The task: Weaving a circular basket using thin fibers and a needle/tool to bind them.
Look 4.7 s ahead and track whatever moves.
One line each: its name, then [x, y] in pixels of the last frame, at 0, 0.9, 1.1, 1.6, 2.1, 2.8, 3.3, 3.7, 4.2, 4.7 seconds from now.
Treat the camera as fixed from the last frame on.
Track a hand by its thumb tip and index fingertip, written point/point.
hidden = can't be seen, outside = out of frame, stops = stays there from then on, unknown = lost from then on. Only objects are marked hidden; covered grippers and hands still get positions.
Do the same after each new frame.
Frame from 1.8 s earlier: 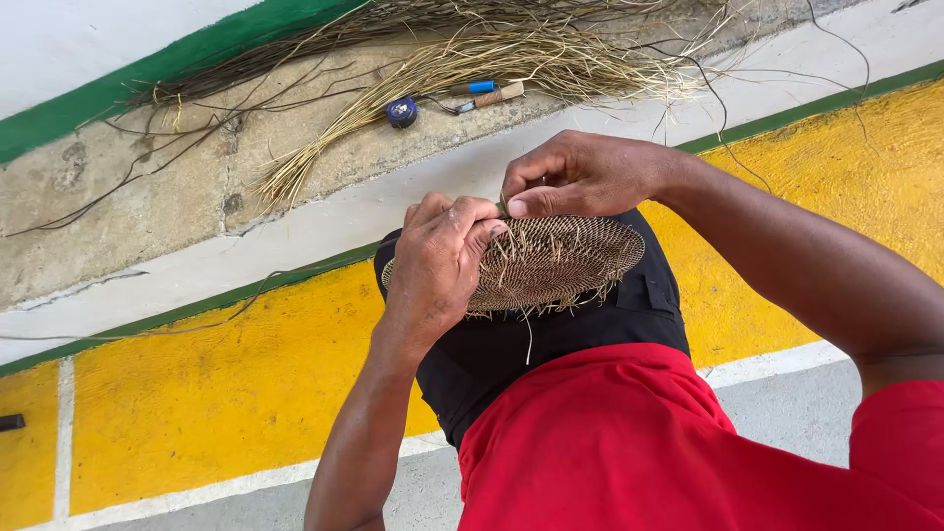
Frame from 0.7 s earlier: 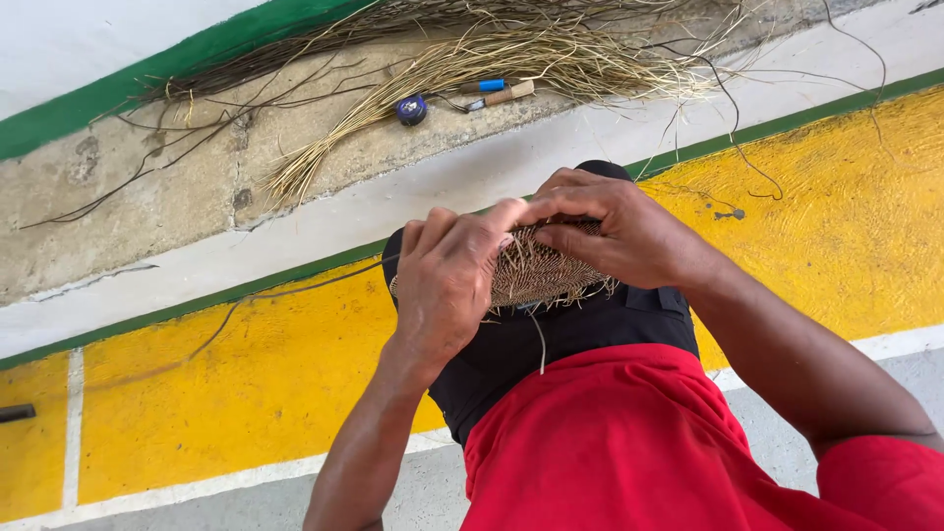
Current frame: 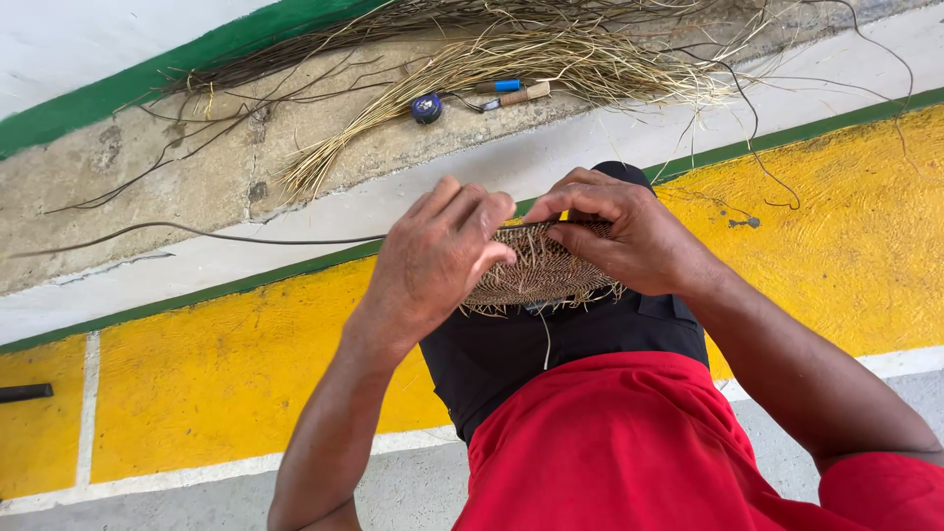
round woven basket base: [531, 265] [489, 230] [484, 217] [485, 203] [472, 192] [490, 211] [498, 212] [502, 216] [489, 219] [472, 219]
blue-handled awl: [499, 86] [499, 86] [499, 86] [499, 86] [515, 128] [555, 231] [557, 262] [550, 275] [556, 273] [586, 285]
long dark rim fiber: [207, 235] [274, 255] [242, 236] [272, 234] [276, 223] [286, 219] [297, 221] [303, 222] [292, 228] [291, 234]
left hand: [516, 260]/[506, 209] [489, 208]/[477, 192] [489, 201]/[475, 182] [503, 184]/[491, 168] [477, 186]/[469, 168] [493, 183]/[492, 172] [494, 193]/[496, 181] [495, 217]/[497, 201] [506, 220]/[493, 210] [508, 212]/[489, 199]
right hand: [547, 236]/[531, 221] [524, 207]/[504, 188] [523, 205]/[503, 187] [528, 130]/[527, 144] [489, 106]/[485, 85] [557, 246]/[549, 214] [557, 232]/[537, 216] [557, 250]/[532, 233] [566, 246]/[533, 241] [588, 278]/[567, 246]

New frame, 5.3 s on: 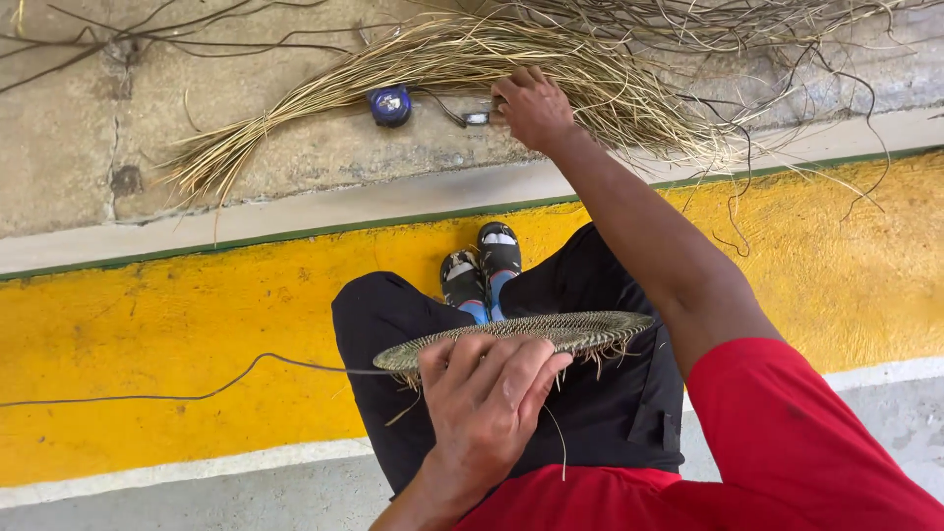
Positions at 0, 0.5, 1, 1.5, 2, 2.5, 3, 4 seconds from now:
round woven basket base: [513, 333] [515, 328] [514, 324] [514, 323] [518, 361] [546, 378] [534, 383] [538, 366]
blue-handled awl: [568, 233] [520, 108] stops
pale binding fiber strand: hidden hidden [587, 29] [596, 31] [861, 30] [561, 280] [551, 316] [861, 185]
long dark rim fiber: [263, 355] [255, 343] [252, 342] [257, 335] [246, 381] [246, 403] [240, 399] [247, 393]
left hand: [569, 360]/[548, 343] [577, 367]/[555, 346] [576, 358]/[555, 337] [579, 352]/[557, 333] [577, 363]/[557, 354] [568, 352]/[558, 311] [562, 372]/[555, 355] [543, 344]/[539, 330]
right hand: [503, 110]/[498, 93] [600, 5]/[597, 21] [590, 15]/[598, 16] [602, 51]/[602, 54] [902, 3]/[882, 5] [609, 374]/[608, 376] [573, 312]/[552, 296] [838, 216]/[839, 214]

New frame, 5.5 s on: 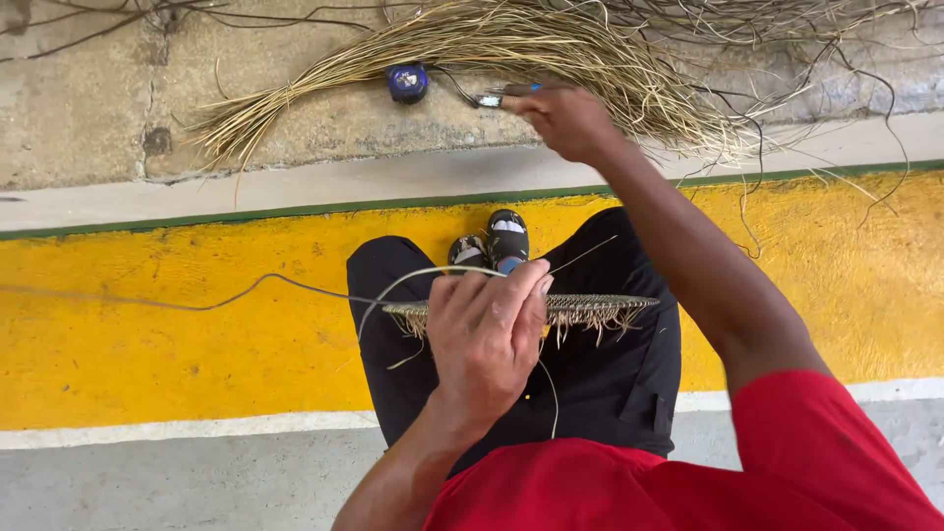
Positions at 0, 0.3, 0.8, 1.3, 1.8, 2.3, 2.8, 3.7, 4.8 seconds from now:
round woven basket base: [538, 310] [532, 294] [547, 324] [560, 333] [562, 332] [561, 330] [556, 330] [555, 326] [544, 332]
wooden-handled knife: [499, 102] [490, 100] [687, 203] [664, 364] [671, 347] [675, 323] [654, 335] [661, 287] [620, 307]
pale binding fiber strand: [465, 268] [432, 266] [554, 225] [556, 243] [565, 247] [569, 246] [563, 245] [566, 238] [563, 251]
long dark rim fiber: [267, 276] [269, 273] [301, 293] [240, 301] [239, 301] [240, 304] [258, 302] [257, 297] [312, 299]
left hand: [547, 287]/[543, 263] [525, 269]/[520, 247] [545, 257]/[540, 236] [556, 265]/[556, 250] [558, 264]/[554, 250] [558, 263]/[553, 249] [557, 258]/[553, 245] [555, 258]/[550, 249] [552, 267]/[556, 261]
right hand: [525, 114]/[519, 116] [503, 111]/[504, 96] [645, 142]/[625, 149] [588, 234]/[590, 207] [603, 237]/[605, 206] [619, 230]/[620, 200] [600, 240]/[585, 211] [622, 219]/[614, 186] [591, 249]/[581, 216]

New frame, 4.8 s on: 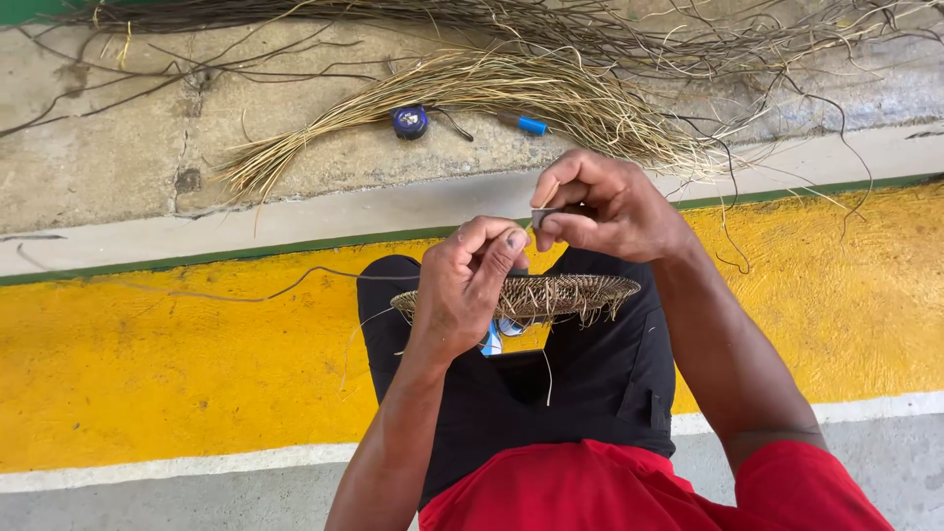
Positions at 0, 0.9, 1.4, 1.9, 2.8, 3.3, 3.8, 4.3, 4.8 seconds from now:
round woven basket base: [516, 298] [522, 303] [527, 300] [529, 294] [522, 289] [508, 278] [509, 299] [505, 300] [512, 282]
wooden-handled knife: [552, 215] [582, 199] [599, 219] [556, 201] [591, 187] [502, 149] stops
pale binding fiber strand: [528, 226] [533, 220] [546, 229] [531, 215] [510, 214] [494, 212] [523, 237] [595, 208] [642, 181]
long dark rim fiber: [314, 268] [303, 272] [302, 268] [265, 275] [269, 260] [274, 254] [247, 263] [263, 280] [270, 254]
left hand: [519, 237]/[524, 237] [526, 238]/[524, 224] [535, 244]/[532, 230] [525, 233]/[520, 214] [509, 230]/[501, 215] [492, 233]/[483, 216] [514, 252]/[507, 230] [514, 251]/[501, 221] [521, 249]/[516, 235]
right hand: [552, 226]/[542, 199] [588, 202]/[577, 177] [587, 199]/[579, 193] [558, 200]/[552, 184] [595, 184]/[577, 170] [477, 145]/[478, 141] [538, 230]/[551, 263] [610, 227]/[601, 224] [568, 253]/[582, 246]

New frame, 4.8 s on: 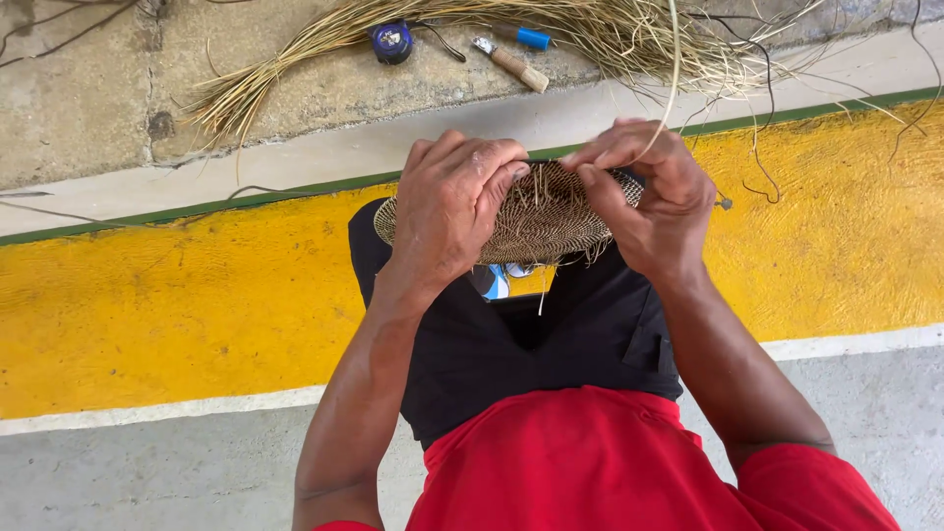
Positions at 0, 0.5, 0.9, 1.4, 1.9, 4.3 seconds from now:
round woven basket base: [516, 212] [517, 217] [517, 229] [514, 234] [518, 243] [522, 233]
pale binding fiber strand: [673, 81] [643, 85] [649, 90] [632, 103] [644, 140] [567, 106]
long dark rim fiber: [243, 189] [240, 208] [255, 212] [245, 223] [249, 231] [268, 216]
left hand: [526, 174]/[520, 157] [526, 178]/[519, 169] [524, 195]/[515, 182] [526, 211]/[517, 199] [533, 255]/[522, 233] [530, 234]/[531, 218]
right hand: [580, 176]/[596, 167] [552, 191]/[557, 183] [552, 206]/[559, 193] [546, 221]/[556, 212] [581, 240]/[565, 222] outside/[626, 14]

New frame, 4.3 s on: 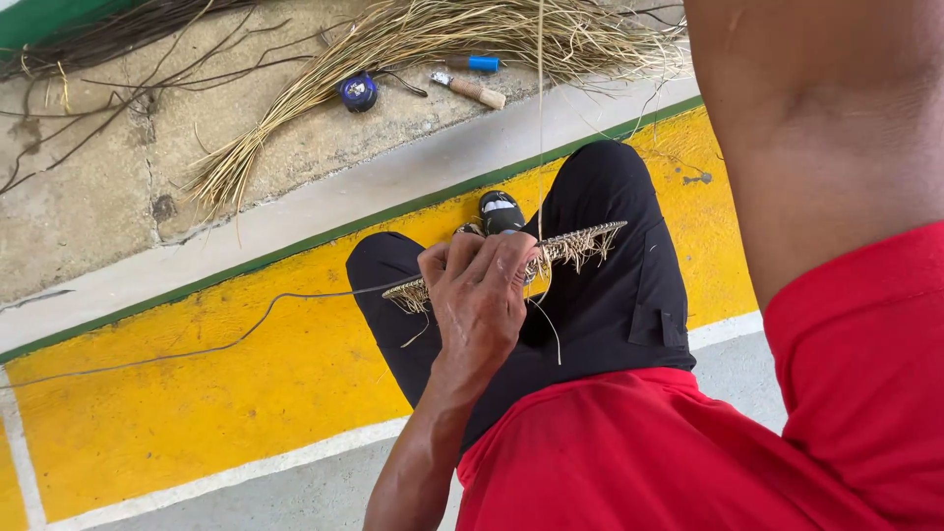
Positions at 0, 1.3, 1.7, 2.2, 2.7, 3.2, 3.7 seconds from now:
round woven basket base: [524, 258] [501, 230] [495, 233] [495, 237] [517, 279] [515, 275] [530, 281]
pale binding fiber strand: [540, 125] [551, 137] [549, 170] [723, 199] [603, 331] [520, 187] [570, 301]
long dark rim fiber: [280, 295] [253, 260] [256, 258] [253, 260] [243, 326] [276, 318] [274, 308]
left hand: [531, 257]/[529, 243] [530, 183]/[525, 165] [528, 191]/[512, 159] [525, 194]/[513, 158] [508, 288]/[515, 263] [533, 309]/[525, 295] [534, 279]/[533, 263]
right hand: [579, 17]/[578, 31] [740, 12]/outside [577, 177]/[596, 161] [536, 185]/[548, 180] [555, 226]/[544, 215] [514, 59]/[497, 110] [504, 182]/[505, 192]

